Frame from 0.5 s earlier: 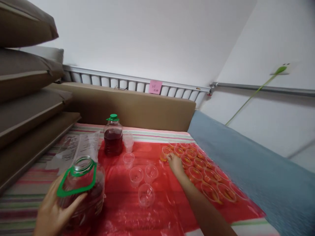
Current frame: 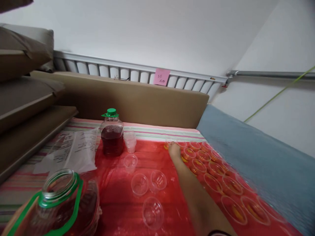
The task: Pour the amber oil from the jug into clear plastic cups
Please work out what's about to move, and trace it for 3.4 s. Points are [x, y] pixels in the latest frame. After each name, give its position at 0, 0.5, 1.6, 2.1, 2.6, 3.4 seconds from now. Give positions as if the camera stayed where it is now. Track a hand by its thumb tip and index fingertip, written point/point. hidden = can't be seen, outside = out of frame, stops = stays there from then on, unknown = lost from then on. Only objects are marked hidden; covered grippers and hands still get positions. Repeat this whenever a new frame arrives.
open oil jug with green handle: [67, 227] [68, 223] outside outside outside outside
right hand: [167, 145]/[169, 144] [171, 158]/[167, 155] outside unknown

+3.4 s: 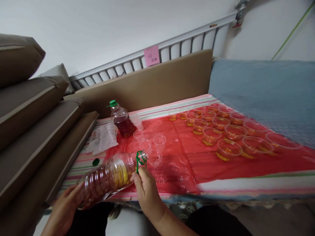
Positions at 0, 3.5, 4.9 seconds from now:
open oil jug with green handle: [109, 178] [105, 173] [106, 174]
right hand: [136, 173]/[134, 182] [142, 166]/[137, 177] [142, 167]/[137, 177]

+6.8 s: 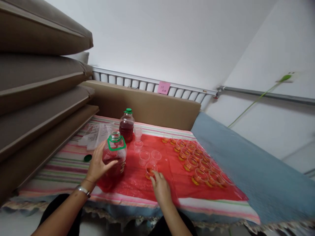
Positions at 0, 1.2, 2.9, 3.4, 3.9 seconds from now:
open oil jug with green handle: [113, 162] [115, 156] [130, 160] [127, 157] [117, 165]
clear plastic cup: [151, 169] [169, 145] stops
left hand: [116, 158]/[107, 141] [113, 160]/[103, 144] [109, 162]/[114, 165] [104, 154]/[105, 155] [97, 165]/[91, 165]
right hand: [153, 176]/[151, 173] [167, 144]/[170, 143] [152, 159]/[148, 164] [153, 159]/[149, 164] [145, 157]/[140, 164]

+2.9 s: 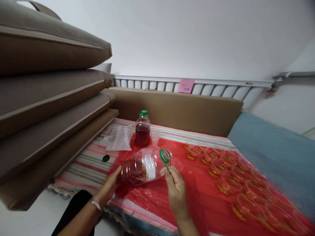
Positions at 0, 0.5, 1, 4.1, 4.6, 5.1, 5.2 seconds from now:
open oil jug with green handle: [143, 167] [138, 163] [128, 170] [132, 164] [136, 168] [144, 168] [151, 167]
left hand: [122, 165]/[127, 169] [116, 157]/[118, 157] [108, 167]/[105, 166] unknown
right hand: [166, 171]/[161, 176] [168, 171]/[162, 177] [159, 167]/[152, 174] [159, 164]/[153, 171] [161, 166]/[156, 173] [159, 171]/[153, 171] [155, 173]/[150, 171]

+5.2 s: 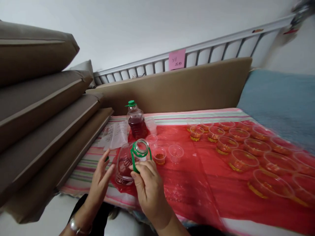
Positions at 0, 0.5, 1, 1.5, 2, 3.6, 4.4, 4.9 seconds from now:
open oil jug with green handle: [130, 165] [118, 165] [116, 166] [117, 168] [117, 166] [137, 158] [133, 163] [134, 160]
clear plastic cup: [159, 156] [159, 155] [162, 162] [204, 151] [203, 144] stops
left hand: [115, 164]/[111, 150] [118, 162]/[111, 146] [114, 163]/[108, 149] [114, 163]/[108, 148] [114, 164]/[108, 147] [116, 161]/[123, 162] [112, 166]/[111, 164] [113, 166]/[109, 161]
right hand: [134, 171]/[129, 170] [158, 158]/[153, 152] [163, 168]/[160, 171] [206, 157]/[203, 158] [204, 146]/[206, 142] [165, 160]/[162, 169] [167, 157]/[162, 165] [171, 155]/[164, 163]

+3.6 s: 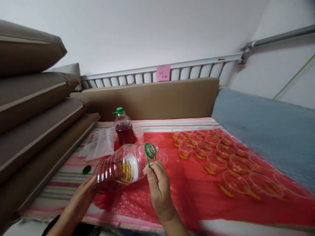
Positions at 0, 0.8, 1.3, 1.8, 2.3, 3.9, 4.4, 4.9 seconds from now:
open oil jug with green handle: [122, 168] [118, 173] [119, 170] [119, 171] [117, 170] [116, 171] [122, 172] [115, 176]
left hand: [99, 173]/[108, 173] [94, 179]/[94, 177] [95, 178]/[91, 173] [99, 176]/[91, 171] [99, 174]/[89, 168] [96, 176]/[88, 168] [94, 172]/[104, 176] [96, 172]/[93, 163]
right hand: [149, 168]/[146, 177] [152, 165]/[147, 173] [155, 163]/[149, 171] [157, 161]/[150, 170] [157, 160]/[151, 169] [157, 160]/[151, 169] [151, 162]/[146, 169] [122, 183]/[116, 188]

